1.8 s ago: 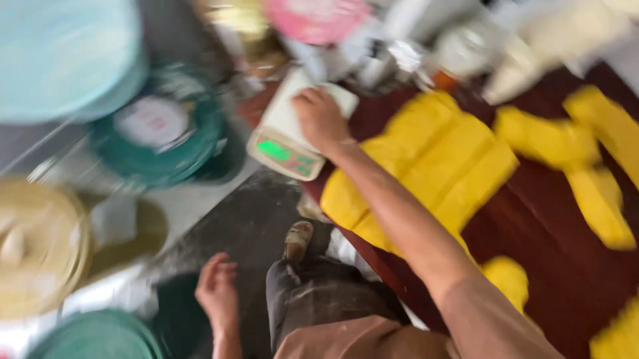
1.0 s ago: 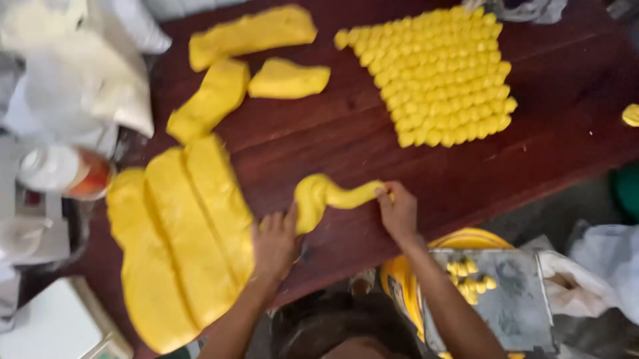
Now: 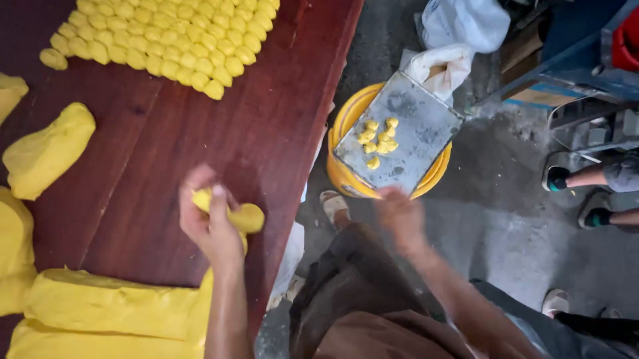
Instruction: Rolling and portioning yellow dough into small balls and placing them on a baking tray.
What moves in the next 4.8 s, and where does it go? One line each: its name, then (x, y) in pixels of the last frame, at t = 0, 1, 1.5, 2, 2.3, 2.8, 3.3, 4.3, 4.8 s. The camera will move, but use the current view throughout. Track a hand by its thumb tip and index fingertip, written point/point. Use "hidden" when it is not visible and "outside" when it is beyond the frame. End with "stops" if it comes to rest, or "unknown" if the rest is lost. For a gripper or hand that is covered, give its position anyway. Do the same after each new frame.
yellow dough rope: (238, 216) (217, 254) (181, 197) (207, 213) (210, 206) (204, 178) (198, 215) (173, 197) (172, 106)
left hand: (218, 185)/(198, 168) (203, 301)/(179, 282) (142, 295)/(128, 279) outside (210, 275)/(198, 275) (157, 191)/(125, 187) (218, 244)/(189, 227) (218, 202)/(190, 174) (188, 122)/(146, 100)
right hand: (386, 208)/(384, 195) (268, 199)/(268, 183) (247, 180)/(236, 164) (195, 235)/(180, 222) (187, 223)/(183, 205) (216, 189)/(204, 161) (216, 230)/(205, 197) (257, 174)/(247, 132) (245, 79)/(244, 38)

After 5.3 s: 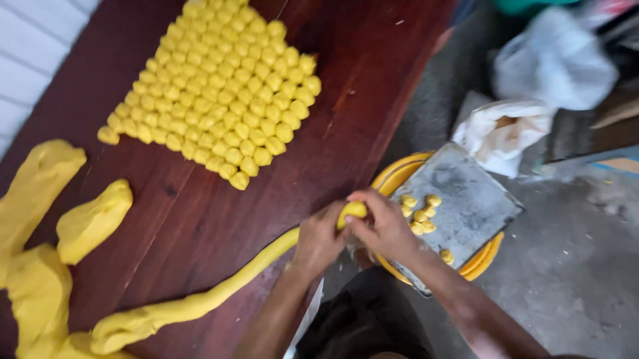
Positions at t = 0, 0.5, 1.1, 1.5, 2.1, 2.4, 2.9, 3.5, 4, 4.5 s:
yellow dough rope: (245, 274) (208, 339) (235, 288) (189, 354) (202, 324) (197, 332) (214, 296) (193, 314) (189, 303) (181, 313)
left hand: (352, 229)/(347, 207) outside (338, 275)/(335, 234) outside (310, 275)/(307, 242) (302, 346)/(308, 308) (275, 276)/(281, 263) (294, 324)/(294, 276) (276, 313)/(279, 302) (274, 301)/(271, 250)
right hand: (352, 224)/(352, 202) (330, 311)/(335, 301) (335, 284)/(342, 259) (336, 321)/(343, 319) (320, 286)/(334, 253) (295, 332)/(299, 323) (408, 276)/(404, 275) (280, 312)/(284, 285) (360, 288)/(360, 286) (276, 301)/(273, 277)

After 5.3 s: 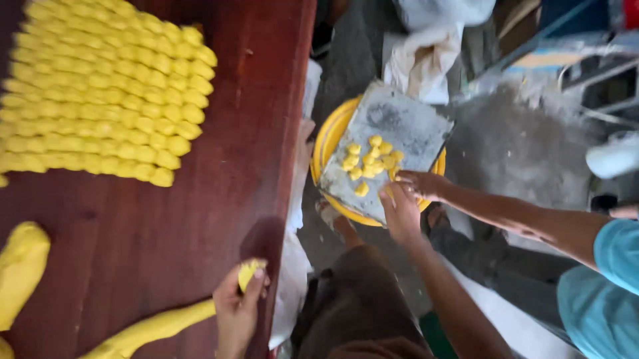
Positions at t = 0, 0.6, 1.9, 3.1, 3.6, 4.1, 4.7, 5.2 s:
yellow dough rope: (175, 321) outside outside (105, 343) (125, 333) (169, 255) (124, 320) (176, 303)
left hand: (257, 271)/(260, 260) (280, 344)/(268, 311) (257, 333)/(259, 314) (173, 310)/(176, 261) (221, 315)/(219, 292) (186, 253)/(191, 252) (193, 279)/(193, 268) (235, 280)/(196, 240)
right hand: (381, 199)/(387, 187) (263, 334)/(259, 328) (239, 341)/(245, 323) (184, 316)/(178, 310) (183, 327)/(185, 319) (332, 156)/(331, 145) (386, 125)/(393, 122) (261, 240)/(257, 219)

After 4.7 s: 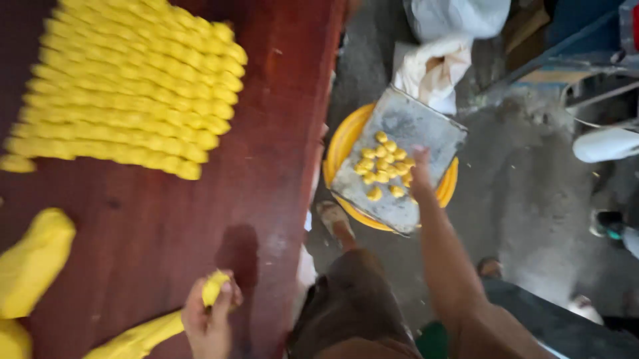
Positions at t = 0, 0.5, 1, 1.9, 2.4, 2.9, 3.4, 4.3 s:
yellow dough rope: (160, 329) (206, 315) (190, 293) (225, 270) (228, 315) (227, 309) (225, 300) (228, 278)
small yellow dough ball: hidden hidden hidden hidden hidden (375, 277) (384, 151) hidden
left hand: (227, 293)/(227, 282) (269, 298)/(237, 256) (253, 298)/(231, 272) (234, 287)/(214, 290) (304, 259)/(298, 246) (284, 267)/(285, 250) (304, 238)/(297, 198) (283, 239)/(286, 218)
right hand: (418, 153)/(423, 149) (293, 259)/(291, 237) (283, 236)/(280, 216) (285, 215)/(279, 192) (281, 257)/(279, 243) (377, 253)/(370, 248) (308, 244)/(305, 224) (402, 173)/(416, 151)

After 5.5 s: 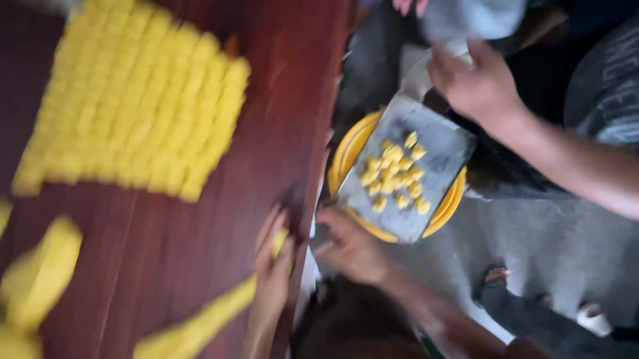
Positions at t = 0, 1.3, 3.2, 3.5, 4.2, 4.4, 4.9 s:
yellow dough rope: (220, 311) (246, 343) (195, 349) outside (179, 348) (174, 348) outside
left hand: (295, 250)/(291, 223) (325, 302)/(304, 254) (253, 298)/(257, 289) (263, 315)/(246, 278) (246, 329)/(245, 313) (245, 305)/(242, 285) outside/(276, 340)
right hand: (334, 244)/(332, 213) (309, 289)/(306, 263) (394, 162)/(402, 150) (267, 324)/(251, 297) (328, 279)/(330, 267) (341, 226)/(347, 206) outside

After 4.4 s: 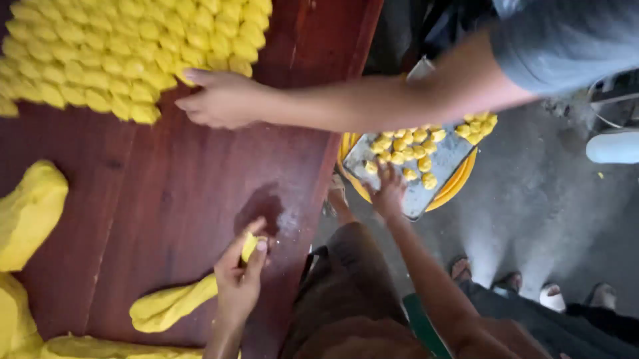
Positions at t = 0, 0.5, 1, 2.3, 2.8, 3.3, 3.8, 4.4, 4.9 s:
yellow dough rope: (195, 295) (242, 331) (212, 298) (227, 300) (248, 301) (276, 308) (299, 212) (252, 243) (248, 219)
left hand: (268, 262)/(265, 242) (309, 330)/(302, 299) (267, 287)/(264, 279) (266, 267)/(267, 257) (283, 303)/(265, 264) (305, 300)/(301, 295) (295, 242)/(263, 219) (276, 268)/(247, 252) (275, 252)/(237, 236)
right hand: (364, 199)/(372, 180) (290, 327)/(281, 314) (353, 241)/(358, 231) (382, 179)/(385, 174) (285, 301)/(275, 283) (326, 238)/(329, 227) (378, 198)/(376, 185) (270, 263)/(255, 238) (263, 235)/(242, 216)

